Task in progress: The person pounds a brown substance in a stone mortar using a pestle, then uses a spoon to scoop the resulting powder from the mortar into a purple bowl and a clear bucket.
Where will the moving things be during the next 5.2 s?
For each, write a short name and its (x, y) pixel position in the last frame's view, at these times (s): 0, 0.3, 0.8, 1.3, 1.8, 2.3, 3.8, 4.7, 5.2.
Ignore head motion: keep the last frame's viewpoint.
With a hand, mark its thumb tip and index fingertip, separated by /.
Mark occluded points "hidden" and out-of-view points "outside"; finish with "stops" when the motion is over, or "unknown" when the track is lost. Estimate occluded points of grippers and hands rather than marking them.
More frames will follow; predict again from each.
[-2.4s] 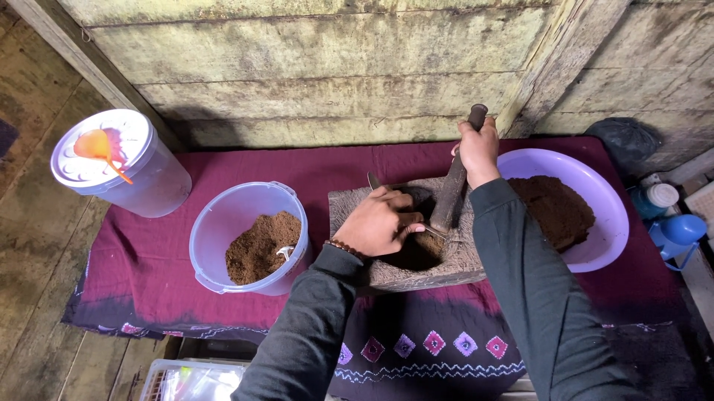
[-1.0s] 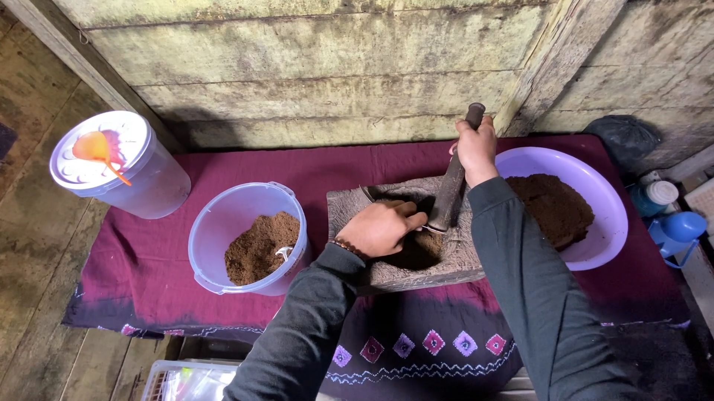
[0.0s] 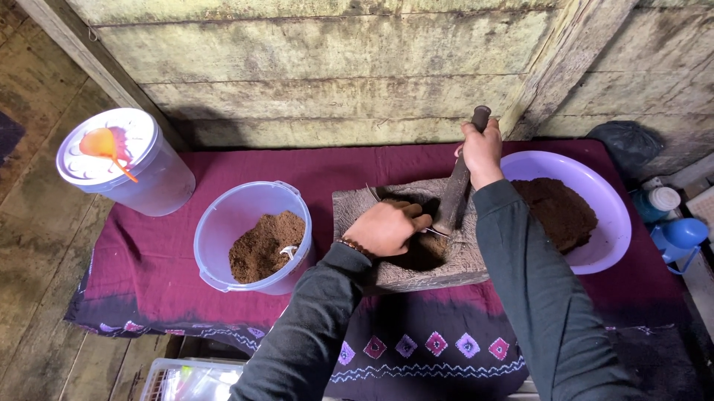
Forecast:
metal spoon: (411, 218) (410, 219) (404, 217) (413, 221) (412, 222) (414, 221) (402, 220) (401, 194) (393, 176)
left hand: (404, 243)/(416, 227) (405, 242)/(416, 227) (404, 240)/(411, 229) (410, 239)/(419, 226) (406, 242)/(416, 227) (416, 236)/(418, 229) (405, 249)/(409, 233) (411, 205)/(400, 200) (404, 200)/(390, 187)

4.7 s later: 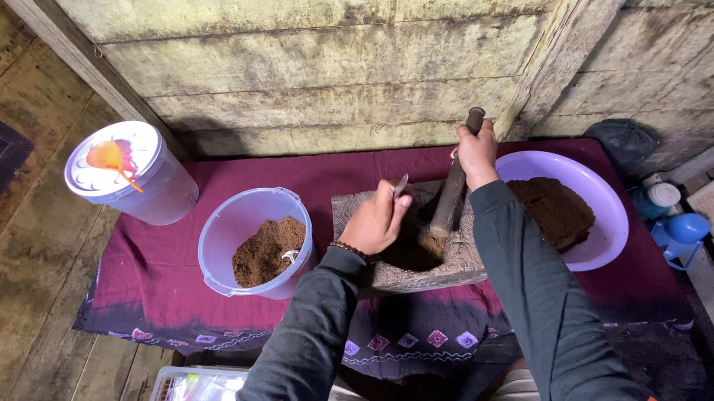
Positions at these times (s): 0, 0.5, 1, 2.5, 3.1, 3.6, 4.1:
dark cylindrical pestle: (456, 174) (458, 172) (558, 157) (504, 297) (490, 293) (495, 308) (495, 308)
metal spoon: (397, 194) (391, 177) (383, 179) (379, 186) (386, 181) (411, 213) (446, 243)
left hand: (407, 205)/(397, 200) (402, 201)/(388, 188) (391, 198)/(383, 186) (394, 200)/(381, 192) (399, 184)/(388, 191) (416, 210)/(415, 202) (391, 211)/(379, 189)
right hand: (461, 125)/(466, 129) (469, 121)/(473, 124) (630, 90)/(627, 109) (502, 332)/(505, 326) (496, 322)/(492, 314) (420, 212)/(410, 201) (473, 244)/(473, 246)

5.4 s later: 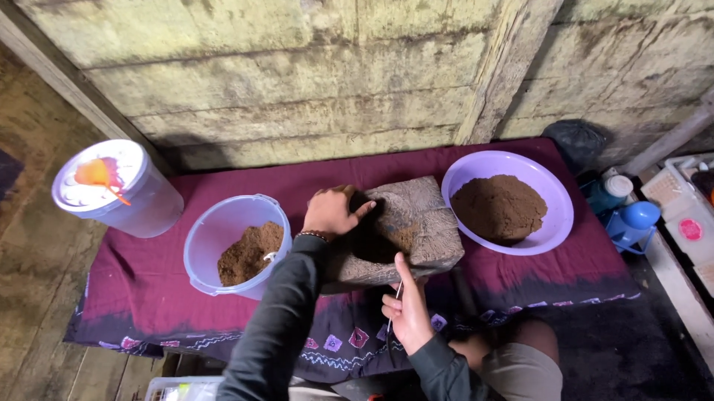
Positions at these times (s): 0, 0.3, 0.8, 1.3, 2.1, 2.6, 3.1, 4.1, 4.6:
metal spoon: (394, 305) (396, 300) (407, 294) (432, 302) (409, 241) (395, 203) (387, 206) (386, 234) (415, 236)
rectangular block mortar: (388, 234) (388, 234) (390, 244) (376, 242) (380, 233) (376, 231) (378, 233) (381, 233) (403, 230)
left hand: (374, 203)/(352, 200) (377, 210)/(367, 194) (380, 211)/(375, 212) (349, 217)/(334, 214) (347, 218)/(331, 233) (362, 254)/(335, 231) (363, 254)/(337, 229) (365, 258)/(333, 231) (388, 253)/(356, 225)
right hand: (400, 255)/(398, 271) (392, 249)/(399, 254) (394, 269)/(403, 274) (408, 242)/(410, 246) (422, 199)/(423, 204) (409, 183)/(392, 176) (402, 222)/(385, 218) (402, 232)/(393, 231) (438, 239)/(430, 238)

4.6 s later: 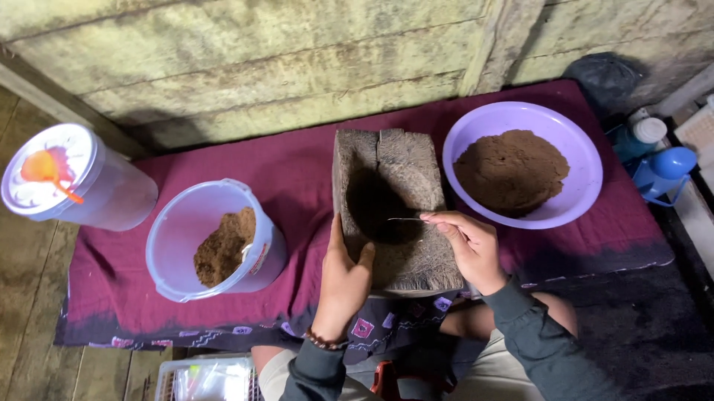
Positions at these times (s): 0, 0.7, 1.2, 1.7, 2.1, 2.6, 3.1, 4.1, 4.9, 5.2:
metal spoon: (408, 219) (433, 187) (446, 216) (445, 227) (443, 225) (432, 215) (440, 205) (530, 156) (440, 213) (439, 226)
rectangular block mortar: (395, 211) (411, 212) stops
left hand: (376, 244)/(338, 209) (386, 257)/(354, 211) (394, 258)/(362, 212) stops
right hand: (436, 222)/(426, 221) (450, 202)/(443, 193) (450, 218)/(449, 213) (442, 224)/(438, 223) (442, 218)/(437, 220) (455, 207)/(445, 209) (471, 197)/(461, 195) (566, 184)/(561, 171) (443, 221)/(441, 220) (445, 230)/(455, 245)

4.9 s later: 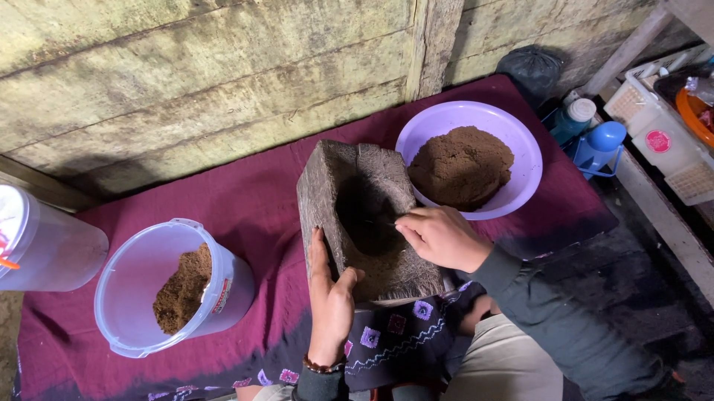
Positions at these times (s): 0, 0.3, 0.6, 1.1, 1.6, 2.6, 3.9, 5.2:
metal spoon: (396, 221) (397, 233) (394, 234) (390, 224) (442, 175) (395, 209) (413, 179) (416, 203)
right hand: (400, 227)/(398, 227) (403, 236)/(415, 249) (406, 232)/(406, 240) (416, 218)/(411, 224) (484, 175)/(477, 175) (410, 220)/(410, 216) (454, 175)/(452, 176) (447, 214)/(444, 213)

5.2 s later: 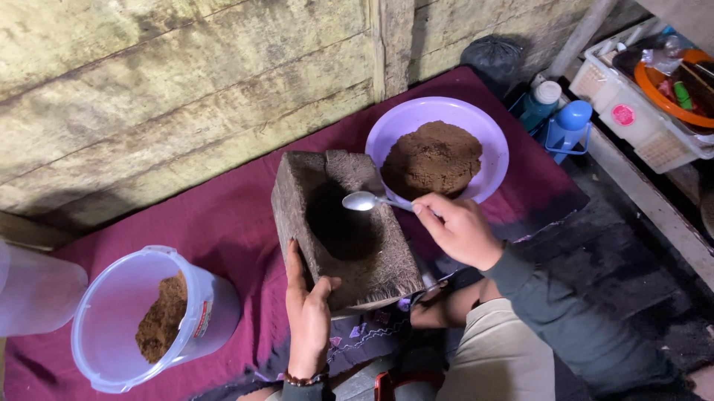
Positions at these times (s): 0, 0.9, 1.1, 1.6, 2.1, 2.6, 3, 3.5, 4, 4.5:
metal spoon: (386, 202) (321, 219) (318, 218) (306, 223) (303, 207) (303, 205) (320, 232) (316, 245) (326, 244) (345, 232)
rectangular block mortar: (345, 229) (297, 240) (303, 239) (300, 237) (288, 236) (291, 238) (294, 238) (294, 237) (303, 233) (323, 232)
left hand: (333, 282)/(290, 241) (267, 303)/(264, 261) (268, 304)/(257, 261) (269, 312)/(251, 259) (260, 303)/(244, 255) (264, 307)/(247, 257) (267, 306)/(251, 258) (269, 303)/(250, 256) (276, 296)/(251, 248) (297, 291)/(267, 241)
right hand: (417, 209)/(415, 208) (350, 239)/(345, 232) (350, 235)/(343, 232) (329, 226)/(320, 222) (331, 205)/(320, 208) (325, 213)/(319, 211) (339, 232)/(352, 239) (335, 234)/(347, 246) (350, 229)/(352, 240) (372, 215)/(374, 224)

